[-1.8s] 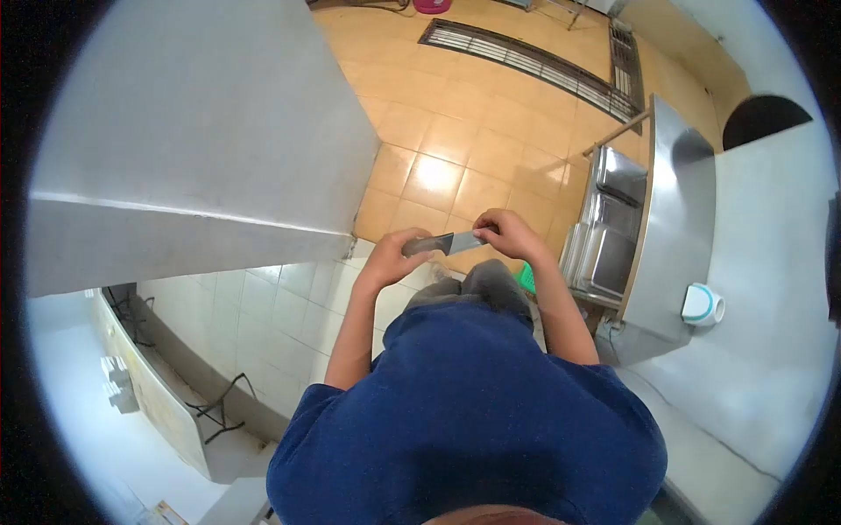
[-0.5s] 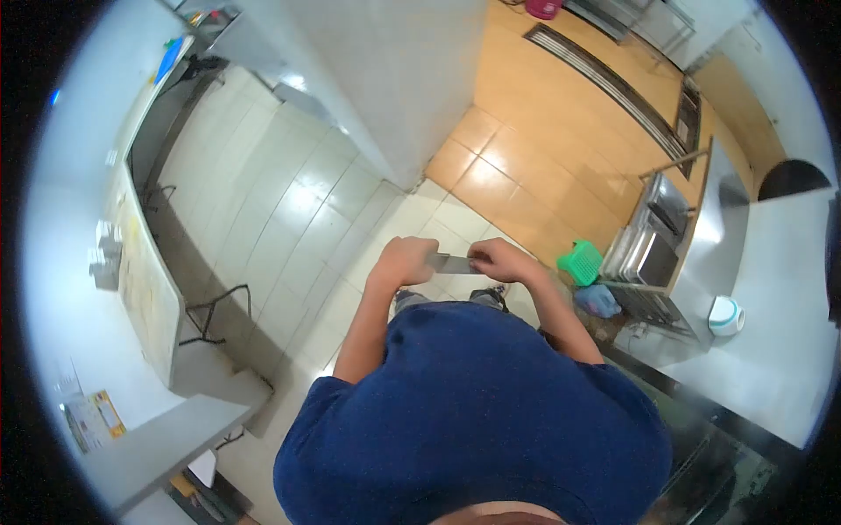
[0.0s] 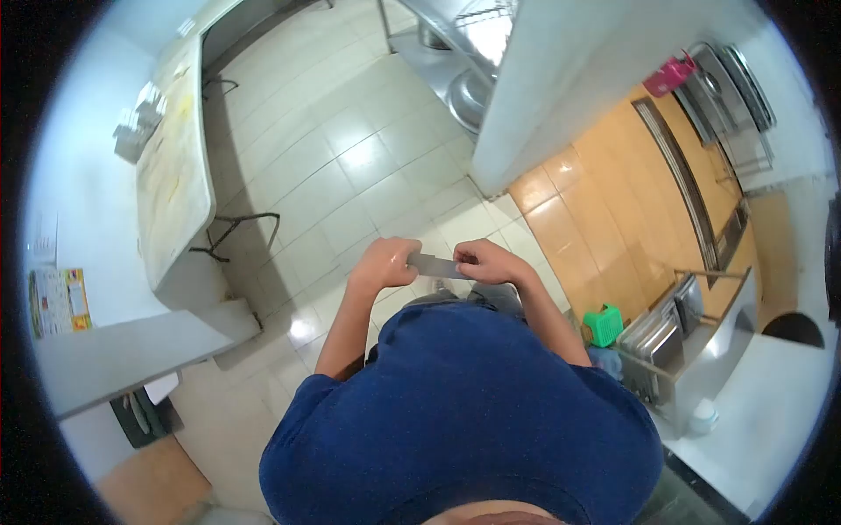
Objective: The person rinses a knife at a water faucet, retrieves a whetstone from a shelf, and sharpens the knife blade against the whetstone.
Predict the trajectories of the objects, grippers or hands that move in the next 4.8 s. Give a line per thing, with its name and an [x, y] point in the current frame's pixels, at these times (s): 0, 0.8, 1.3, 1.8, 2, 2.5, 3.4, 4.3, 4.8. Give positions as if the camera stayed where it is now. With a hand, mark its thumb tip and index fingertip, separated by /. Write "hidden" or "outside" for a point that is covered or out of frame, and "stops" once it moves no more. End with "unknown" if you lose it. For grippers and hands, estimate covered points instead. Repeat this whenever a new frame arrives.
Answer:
black-handled kitchen knife: [427, 265] [302, 131] [241, 126] [200, 114] [197, 100] [190, 64] [175, 51] [174, 40] [186, 31]
left hand: [409, 268]/[410, 259] [288, 137]/[291, 134] [232, 137]/[233, 128] [189, 127]/[191, 124] [188, 112]/[190, 109] [184, 71]/[185, 68] [175, 56]/[175, 55] [154, 55]/[161, 43] [146, 49]/[151, 40]
right hand: [462, 270]/[462, 266] [320, 120]/[327, 119] [249, 113]/[255, 112] [202, 84]/[207, 77] [210, 75]/[214, 74] [190, 60]/[194, 59] [193, 45]/[193, 46] [181, 36]/[185, 34] [192, 27]/[197, 24]

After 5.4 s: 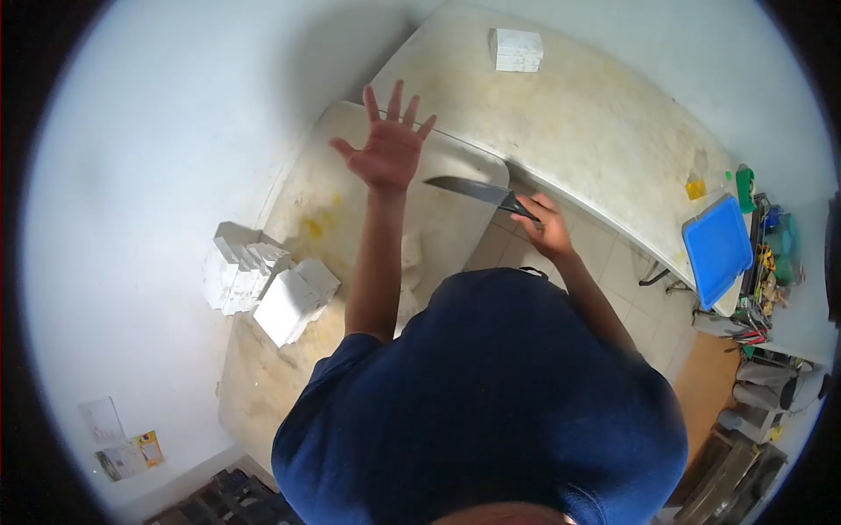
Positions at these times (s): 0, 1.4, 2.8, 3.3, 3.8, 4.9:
black-handled kitchen knife: [488, 193] [486, 186] [422, 333] [405, 401] [400, 474] outside
left hand: [325, 141]/[372, 84] [386, 162]/[442, 154] [362, 320]/[365, 320] [355, 405]/[356, 404] [359, 478]/[360, 478] outside
right hand: [516, 218]/[519, 200] [511, 215]/[517, 198] [457, 353]/[458, 340] [445, 408]/[444, 399] [422, 478]/[432, 471] outside

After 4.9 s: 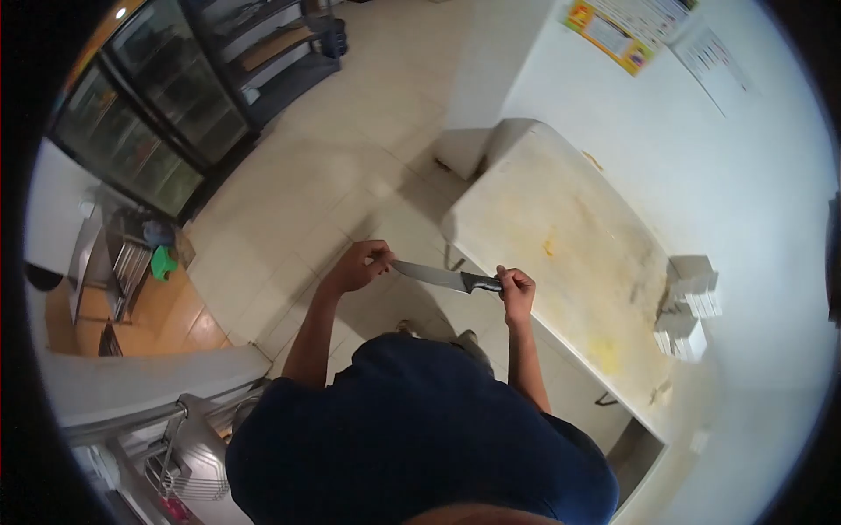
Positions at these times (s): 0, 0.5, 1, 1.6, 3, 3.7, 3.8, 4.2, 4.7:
black-handled kitchen knife: [448, 278] [354, 240] [297, 183] [267, 145] [242, 80] [241, 68] [241, 61] [255, 42] [267, 30]
left hand: [391, 256]/[386, 265] [291, 227]/[295, 241] [247, 181]/[248, 196] [226, 142]/[223, 155] [217, 91]/[217, 100] [205, 77]/[207, 83] [200, 80]/[203, 83] [212, 77]/[215, 78] [234, 57]/[237, 57]
right hand: [502, 268]/[499, 281] [393, 232]/[403, 264] [324, 191]/[331, 184] [277, 147]/[283, 149] [261, 71]/[259, 69] [252, 53]/[242, 57] [251, 46]/[241, 50] [263, 31]/[256, 32] [273, 21]/[271, 22]

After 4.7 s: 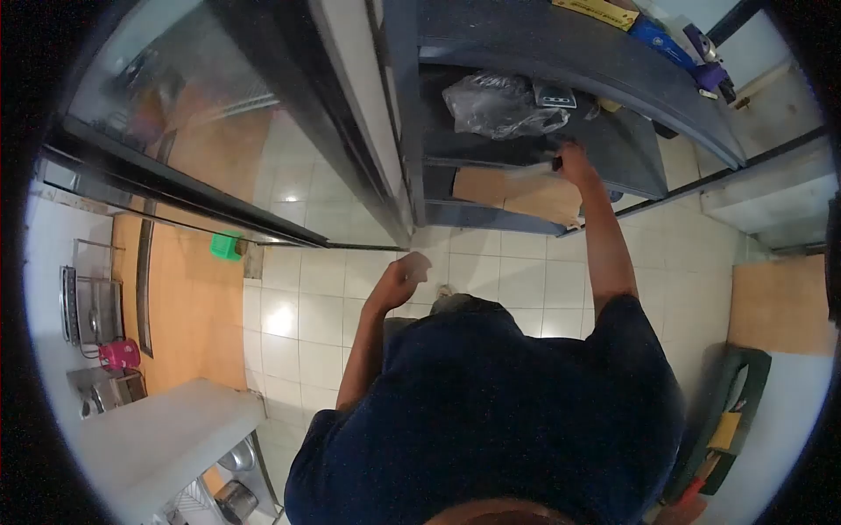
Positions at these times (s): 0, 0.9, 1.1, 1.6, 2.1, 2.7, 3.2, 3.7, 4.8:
black-handled kitchen knife: [539, 168] [457, 227] [411, 251] [324, 315] [252, 356] [182, 354] [148, 343] [121, 326] [92, 267]
gray and orange whetstone: hidden [470, 214] [441, 269] [351, 349] [269, 416] [189, 387] [152, 367] [121, 350] [89, 297]
left hand: [422, 269]/[427, 267] [470, 272]/[456, 238] [443, 276]/[426, 237] [318, 343]/[344, 318] [243, 419]/[261, 395] [178, 390]/[177, 376] [143, 372]/[143, 359] [116, 350]/[116, 342] [86, 302]/[87, 292]
right hand: [561, 167]/[558, 161] [482, 233]/[481, 221] [428, 269]/[431, 255] [341, 335]/[349, 318] [272, 377]/[282, 368] [185, 347]/[200, 354] [153, 345]/[159, 334] [125, 329]/[130, 328] [94, 269]/[97, 266]

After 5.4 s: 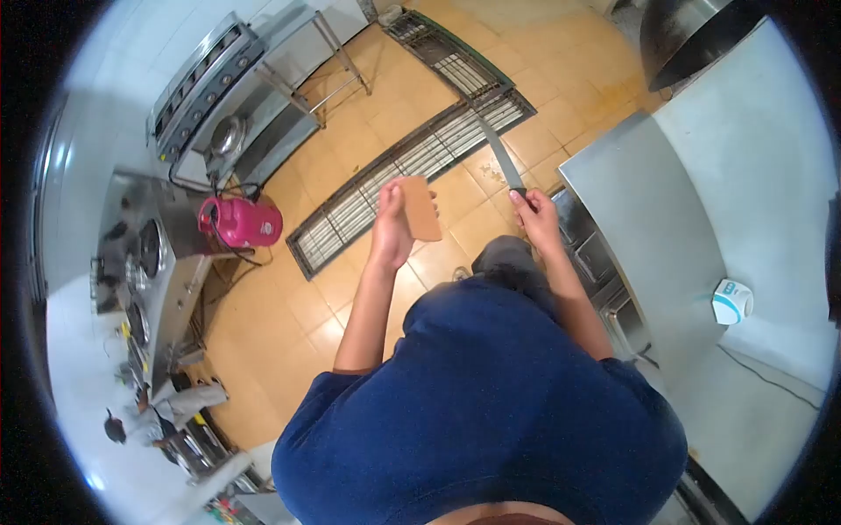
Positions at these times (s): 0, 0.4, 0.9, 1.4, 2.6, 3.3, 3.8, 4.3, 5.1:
black-handled kitchen knife: [507, 165] [497, 87] outside outside outside outside outside outside outside
gray and orange whetstone: [418, 209] [457, 77] [429, 1] outside outside outside outside outside outside
left hand: [393, 186]/[410, 180] [439, 57]/[453, 59] outside outside outside outside outside outside outside
right hand: [513, 194]/[520, 207] [499, 103]/[504, 116] [462, 8]/[469, 15] outside outside outside outside outside outside

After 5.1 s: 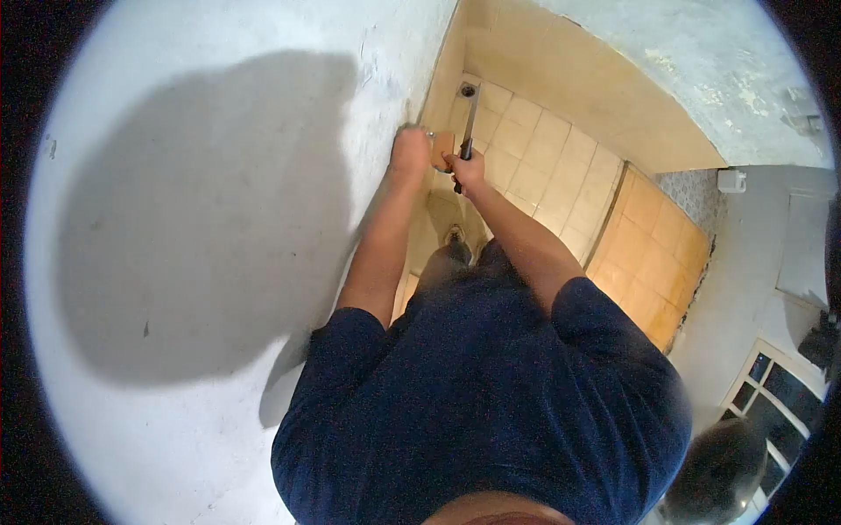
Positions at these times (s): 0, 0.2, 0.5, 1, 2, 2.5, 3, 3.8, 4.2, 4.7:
black-handled kitchen knife: [468, 138] [466, 135] [462, 125] [458, 125] stops
right hand: [444, 154]/[453, 159] [443, 154]/[456, 158] [445, 145]/[456, 148] [444, 148]/[456, 149] [450, 144]/[463, 142] stops

